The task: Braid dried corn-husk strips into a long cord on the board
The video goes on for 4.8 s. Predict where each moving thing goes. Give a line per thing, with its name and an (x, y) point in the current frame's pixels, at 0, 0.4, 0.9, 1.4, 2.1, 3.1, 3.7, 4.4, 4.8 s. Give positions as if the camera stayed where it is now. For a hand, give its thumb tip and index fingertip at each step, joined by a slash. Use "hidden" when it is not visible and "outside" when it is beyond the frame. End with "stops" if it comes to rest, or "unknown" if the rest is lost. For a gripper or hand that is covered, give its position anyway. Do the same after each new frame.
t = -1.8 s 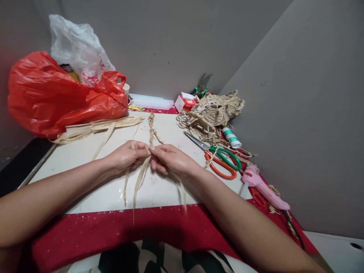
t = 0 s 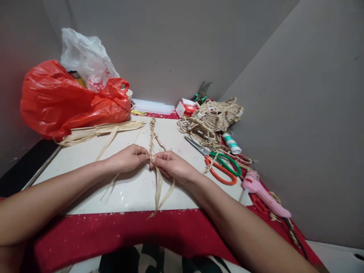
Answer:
dried corn-husk strip: (108, 142) (108, 142) (108, 142) (108, 142) (108, 142) hidden (112, 131) (135, 182) (130, 185)
left hand: (151, 158)/(153, 167) (154, 159)/(149, 165) (154, 158)/(146, 163) (157, 158)/(149, 163) (152, 160)/(149, 168) (137, 134)/(133, 141) (126, 135)/(125, 135) (151, 158)/(146, 161) (150, 160)/(144, 164)
right hand: (152, 161)/(153, 167) (155, 161)/(159, 169) (151, 166)/(152, 176) (156, 166)/(166, 179) (150, 156)/(160, 167) (152, 159)/(154, 165) (151, 158)/(155, 164) (151, 154)/(153, 164) (148, 158)/(159, 165)

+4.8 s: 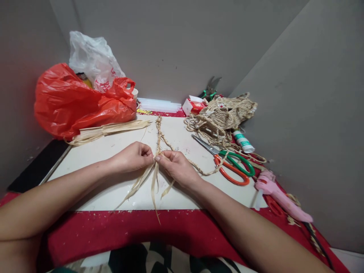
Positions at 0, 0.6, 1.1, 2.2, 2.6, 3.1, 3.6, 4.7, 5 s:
dried corn-husk strip: (136, 185) (135, 185) (134, 183) (142, 174) (139, 178) (142, 161) (129, 169) hidden hidden
left hand: (156, 160)/(150, 164) (157, 157)/(154, 162) (157, 157)/(154, 158) (87, 84)/(85, 80) (151, 149)/(146, 152) (153, 154)/(151, 154) (159, 158)/(151, 155) (160, 159)/(155, 165) (158, 159)/(154, 162)
right hand: (154, 158)/(165, 165) (156, 156)/(164, 162) (156, 156)/(163, 163) (155, 159)/(162, 166) (154, 157)/(165, 165) (158, 153)/(157, 160) (158, 155)/(161, 162) (157, 158)/(162, 167) (156, 158)/(166, 164)

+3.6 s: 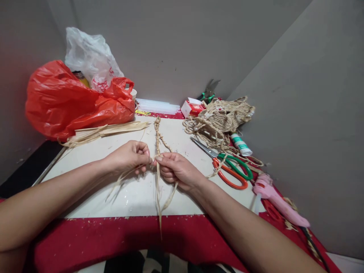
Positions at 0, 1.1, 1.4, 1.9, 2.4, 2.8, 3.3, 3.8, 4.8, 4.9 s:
left hand: (157, 162)/(150, 158) (159, 163)/(154, 168) (156, 163)/(152, 166) (161, 160)/(154, 166) (158, 158)/(154, 164) (157, 159)/(153, 161) (157, 161)/(156, 162) (161, 163)/(155, 169) stops
right hand: (157, 158)/(159, 165) (156, 162)/(161, 171) (155, 162)/(165, 168) (156, 163)/(163, 169) (156, 162)/(168, 167) (155, 163)/(164, 166) (156, 163)/(165, 171) (159, 167)/(159, 176) (152, 207)/(156, 210) (155, 202)/(163, 213)

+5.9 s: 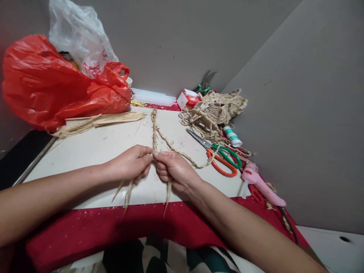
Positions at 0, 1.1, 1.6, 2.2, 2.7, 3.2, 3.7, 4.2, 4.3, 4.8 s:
left hand: (154, 160)/(155, 168) (155, 156)/(153, 164) (154, 155)/(153, 160) (154, 157)/(151, 165) (154, 156)/(152, 164) (159, 156)/(157, 161) (157, 158)/(155, 166) (152, 160)/(145, 171) (152, 165)/(147, 173) (144, 160)/(133, 168)
right hand: (152, 153)/(161, 164) (153, 157)/(156, 165) (153, 156)/(155, 164) (155, 160)/(154, 168) (159, 163)/(164, 175) (168, 152)/(172, 165) (154, 154)/(162, 166) (155, 155)/(158, 165) (154, 155)/(163, 166) (155, 157)/(154, 164)

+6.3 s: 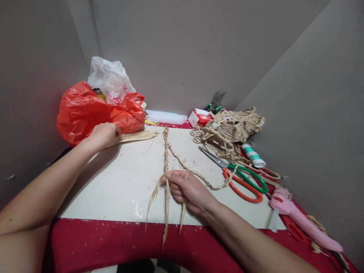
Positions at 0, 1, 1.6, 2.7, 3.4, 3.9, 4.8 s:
dried corn-husk strip: (122, 139) (160, 202) (168, 212) (170, 211) hidden hidden hidden
left hand: (119, 138)/(119, 138) (166, 178)/(161, 183) (166, 170)/(163, 173) (170, 171)/(162, 177) (169, 174)/(165, 181) (173, 174)/(163, 179) (169, 176)/(166, 181)
right hand: (165, 173)/(164, 183) (168, 172)/(176, 184) (169, 173)/(174, 180) (167, 173)/(168, 181) (169, 178)/(169, 183) (169, 177)/(175, 185) (173, 191)/(178, 204)

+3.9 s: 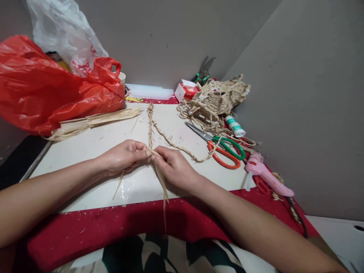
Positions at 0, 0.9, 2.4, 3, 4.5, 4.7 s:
left hand: (156, 154)/(145, 160) (152, 157)/(149, 162) (150, 157)/(146, 166) (141, 174)/(141, 170) (151, 157)/(146, 166) (150, 158)/(145, 167)
right hand: (153, 157)/(159, 165) (157, 171)/(163, 183) (146, 152)/(158, 164) (146, 153)/(158, 167) (156, 160)/(158, 169) (156, 161)/(158, 172)

